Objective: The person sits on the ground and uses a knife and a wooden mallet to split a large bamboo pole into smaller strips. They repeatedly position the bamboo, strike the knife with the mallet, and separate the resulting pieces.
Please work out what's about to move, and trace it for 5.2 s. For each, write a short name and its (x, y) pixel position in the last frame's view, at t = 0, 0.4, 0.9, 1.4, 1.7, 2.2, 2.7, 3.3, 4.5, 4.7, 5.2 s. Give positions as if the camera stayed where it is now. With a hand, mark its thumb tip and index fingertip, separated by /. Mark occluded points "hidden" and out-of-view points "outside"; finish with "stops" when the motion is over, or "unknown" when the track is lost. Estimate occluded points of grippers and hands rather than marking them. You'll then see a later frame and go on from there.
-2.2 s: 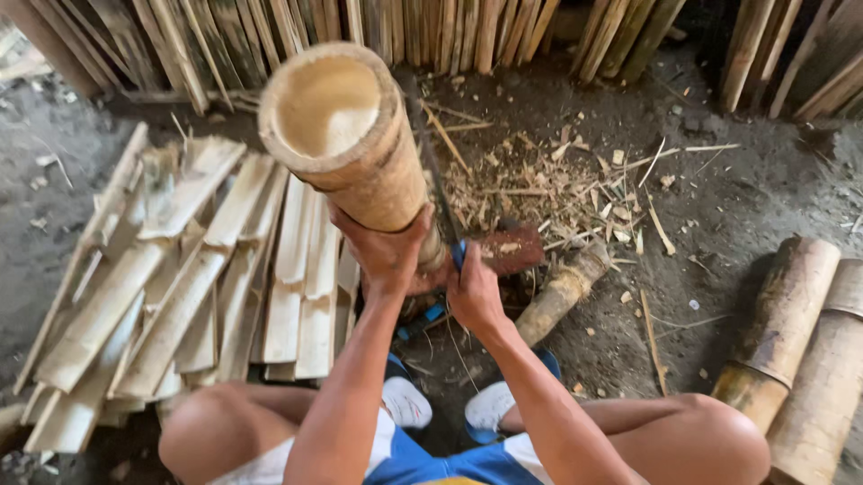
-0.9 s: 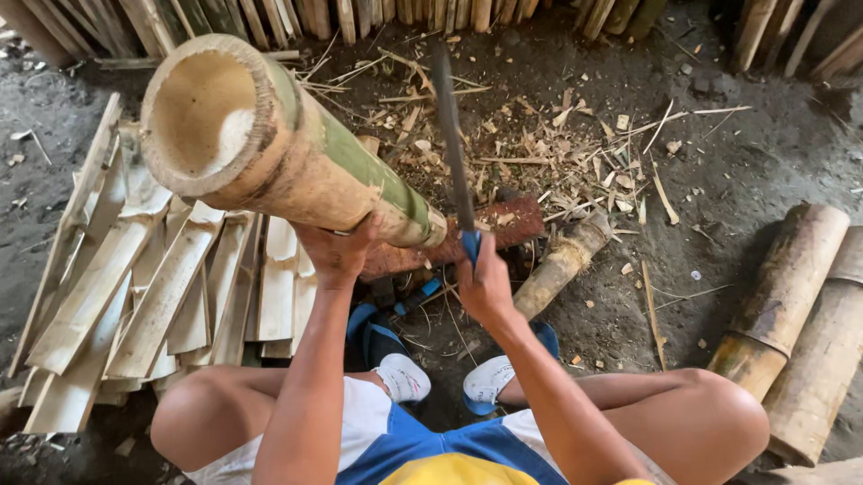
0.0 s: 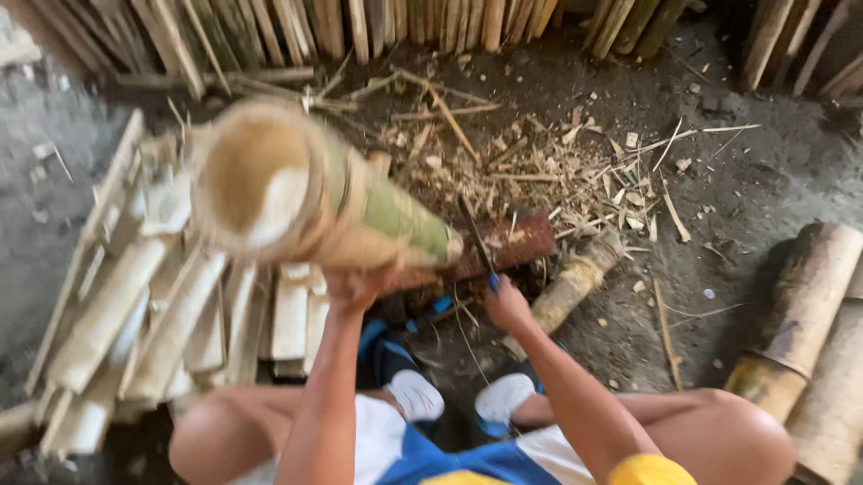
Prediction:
thick bamboo pole section: (337, 213) (313, 186) (328, 188) (317, 190) (317, 182) (310, 186) (328, 196) (325, 204) (308, 192) (312, 202) (313, 193)
machete with blue handle: (477, 242) (453, 256) (449, 229) (471, 248) (423, 241) (428, 241) (474, 251) (451, 255) (448, 267) (482, 270) (420, 251)
left hand: (339, 230)/(379, 221) (394, 226)/(311, 199) (403, 244)/(367, 209) (392, 234)/(307, 211) (393, 241)/(318, 202) (382, 242)/(343, 197) (382, 257)/(338, 212) (399, 254)/(348, 217) (375, 247)/(340, 211) (381, 258)/(340, 215) (385, 235)/(308, 211)
right hand: (487, 294)/(498, 284) (470, 298)/(477, 302) (478, 290)/(479, 296) (488, 289)/(483, 312) (463, 305)/(468, 311) (466, 307)/(471, 305) (488, 286)/(491, 310) (465, 301)/(476, 298) (463, 305)/(473, 300) (492, 311)/(503, 318) (449, 316)/(460, 309)

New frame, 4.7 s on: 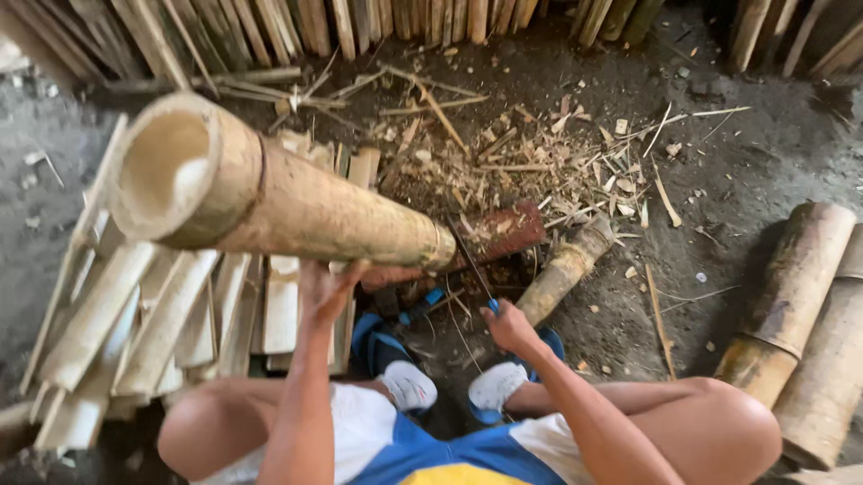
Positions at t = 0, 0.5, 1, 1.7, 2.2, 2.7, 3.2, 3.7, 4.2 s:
thick bamboo pole section: (297, 205) (298, 197) (293, 199) (295, 206) (297, 211) (288, 211) (292, 208) (270, 223) (280, 214)
machete with blue handle: (472, 267) (407, 250) (408, 250) (470, 262) (438, 258) (437, 249) (433, 237) (463, 273) (414, 253)
left hand: (368, 258)/(326, 217) (370, 235)/(293, 215) (363, 243)/(308, 214) (362, 255)/(309, 211) (373, 252)/(307, 219) (332, 252)/(324, 226) (363, 258)/(328, 217) (357, 249)/(278, 246) (364, 246)/(285, 228)
right hand: (483, 307)/(494, 313) (437, 312)/(449, 305) (447, 312)/(458, 303) (482, 303)/(496, 306) (452, 313)/(466, 306) (455, 305)/(466, 306) (458, 311)/(468, 311) (475, 324)/(482, 329) (437, 317)/(448, 300)

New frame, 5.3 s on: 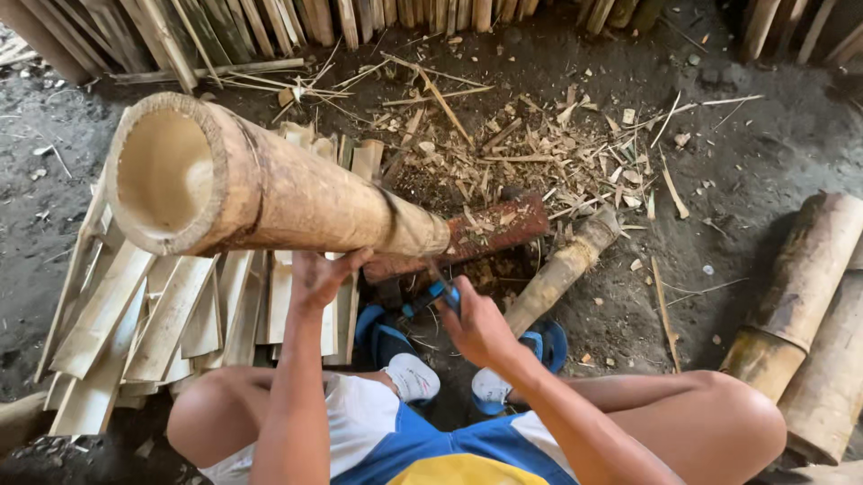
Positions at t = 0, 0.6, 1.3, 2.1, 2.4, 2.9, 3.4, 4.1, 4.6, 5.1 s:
thick bamboo pole section: (294, 199) (286, 190) (290, 199) (366, 214) (506, 214) (523, 180) (321, 174) (329, 150) (300, 172) (321, 174)
machete with blue handle: (415, 247) (454, 251) (417, 243) (481, 259) (513, 145) (515, 98) (466, 260) (428, 222) (448, 253) (429, 219)
left hand: (367, 253)/(338, 210) (364, 238)/(307, 207) (381, 251)/(343, 215) (340, 220)/(363, 208) (416, 236)/(461, 229) (505, 267)/(469, 167) (377, 207)/(274, 189) (389, 181)/(286, 173) (367, 204)/(269, 195) (343, 215)/(337, 186)
right hand: (449, 313)/(459, 304) (466, 301)/(479, 289) (453, 312)/(464, 300) (476, 290)/(490, 270) (513, 265)/(516, 247) (521, 250)/(528, 228) (479, 310)/(490, 293) (454, 296)/(466, 282) (451, 290)/(461, 269) (453, 284)/(466, 273)

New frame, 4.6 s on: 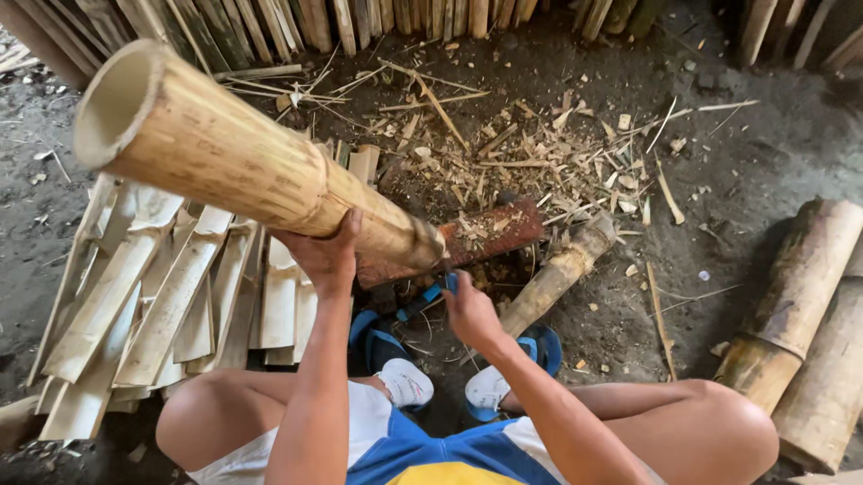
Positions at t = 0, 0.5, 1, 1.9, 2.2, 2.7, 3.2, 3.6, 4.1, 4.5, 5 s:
thick bamboo pole section: (290, 182) (312, 183) (297, 185) (287, 204) (292, 201) (284, 197) (281, 203) (276, 197) (260, 204) (255, 215) (259, 207)
machete with blue handle: (442, 259) (424, 225) (425, 227) (434, 238) (447, 259) (448, 254) (453, 254) (450, 257) (445, 245) (397, 254) (407, 255)
left hand: (357, 212)/(260, 205) (333, 224)/(329, 195) (354, 249)/(322, 202) (371, 248)/(296, 223) (336, 247)/(307, 218) (340, 241)/(286, 216) (354, 249)/(311, 217) (346, 252)/(311, 213) (343, 258)/(306, 222) (348, 243)/(292, 230) (346, 253)/(306, 225)
right hand: (446, 296)/(456, 274) (449, 290)/(461, 278) (453, 290)/(466, 282) (451, 294)/(465, 287) (447, 296)/(459, 287) (456, 301)/(469, 296) (467, 299)/(477, 295) (462, 301)/(471, 289) (455, 300)/(466, 298) (435, 307)/(444, 290) (442, 301)/(452, 288)

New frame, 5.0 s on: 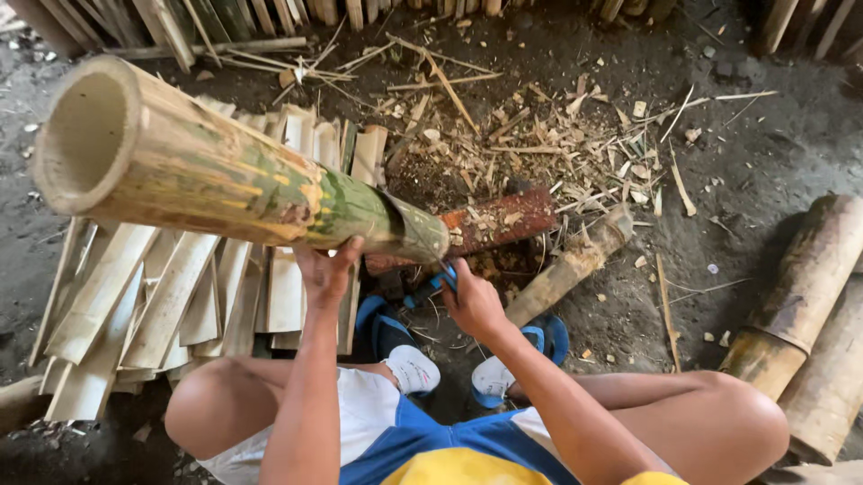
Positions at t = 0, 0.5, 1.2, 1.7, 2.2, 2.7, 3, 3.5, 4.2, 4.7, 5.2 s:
thick bamboo pole section: (270, 189) (279, 177) (274, 194) (271, 193) (274, 184) (309, 167) (305, 184) (266, 211) (268, 203) (271, 194) (276, 195)
machete with blue handle: (415, 242) (435, 234) (452, 240) (440, 243) (417, 236) (461, 239) (471, 246) (427, 243) (454, 230) (463, 229) (473, 245)
left hand: (356, 239)/(316, 209) (359, 246)/(341, 214) (365, 235)/(299, 215) (358, 220)/(289, 207) (363, 235)/(320, 203) (384, 233)/(323, 196) (382, 241)/(329, 204) (348, 234)/(279, 226) (352, 234)/(291, 220) (356, 242)/(318, 211) (343, 240)/(298, 203)
right hand: (450, 289)/(460, 277) (463, 285)/(472, 273) (466, 294)/(478, 284) (463, 299)/(474, 278) (458, 295)/(467, 281) (478, 295)/(489, 280) (484, 298)/(497, 289) (456, 290)/(466, 264) (473, 288)/(485, 274) (482, 284)/(491, 272) (487, 296)/(498, 287)

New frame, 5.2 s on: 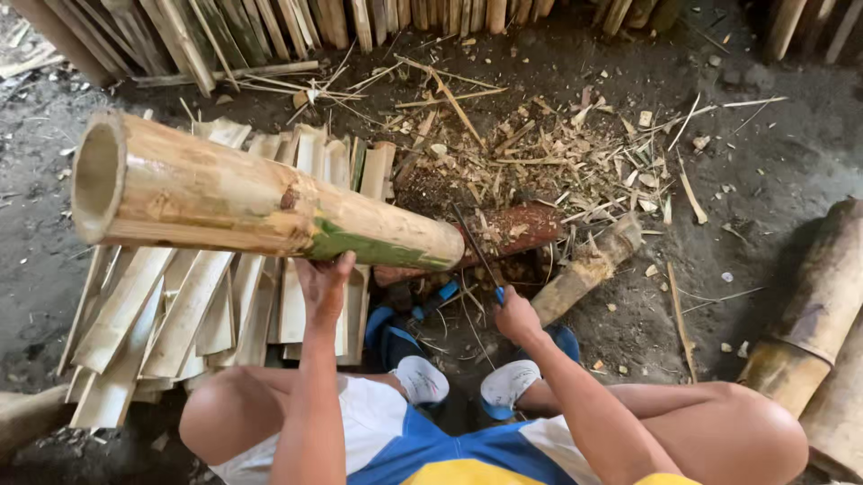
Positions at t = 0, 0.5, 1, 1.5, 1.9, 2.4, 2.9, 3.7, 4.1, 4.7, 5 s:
thick bamboo pole section: (283, 209) (280, 206) (290, 197) (273, 199) (274, 189) (279, 187) (320, 172) (284, 187) (281, 213) (304, 179) (320, 101)
machete with blue handle: (479, 253) (406, 245) (421, 240) (467, 259) (398, 231) (439, 187) (446, 208) (475, 244) (455, 232) (470, 242) (461, 190)
left hand: (349, 252)/(305, 216) (359, 244)/(302, 219) (367, 248)/(331, 210) (351, 238)/(284, 213) (349, 235)/(289, 212) (361, 231)/(279, 214) (391, 236)/(318, 197) (361, 264)/(337, 227) (354, 268)/(326, 232) (355, 234)/(310, 199) (412, 156)/(293, 141)
right hand: (493, 304)/(504, 295) (462, 310)/(469, 291) (471, 308)/(479, 283) (479, 312)/(491, 304) (453, 296)/(462, 279) (468, 264)/(478, 247) (473, 271)/(482, 253) (469, 274)/(479, 262) (478, 289)/(492, 283) (488, 295)/(497, 285) (491, 267)/(498, 231)

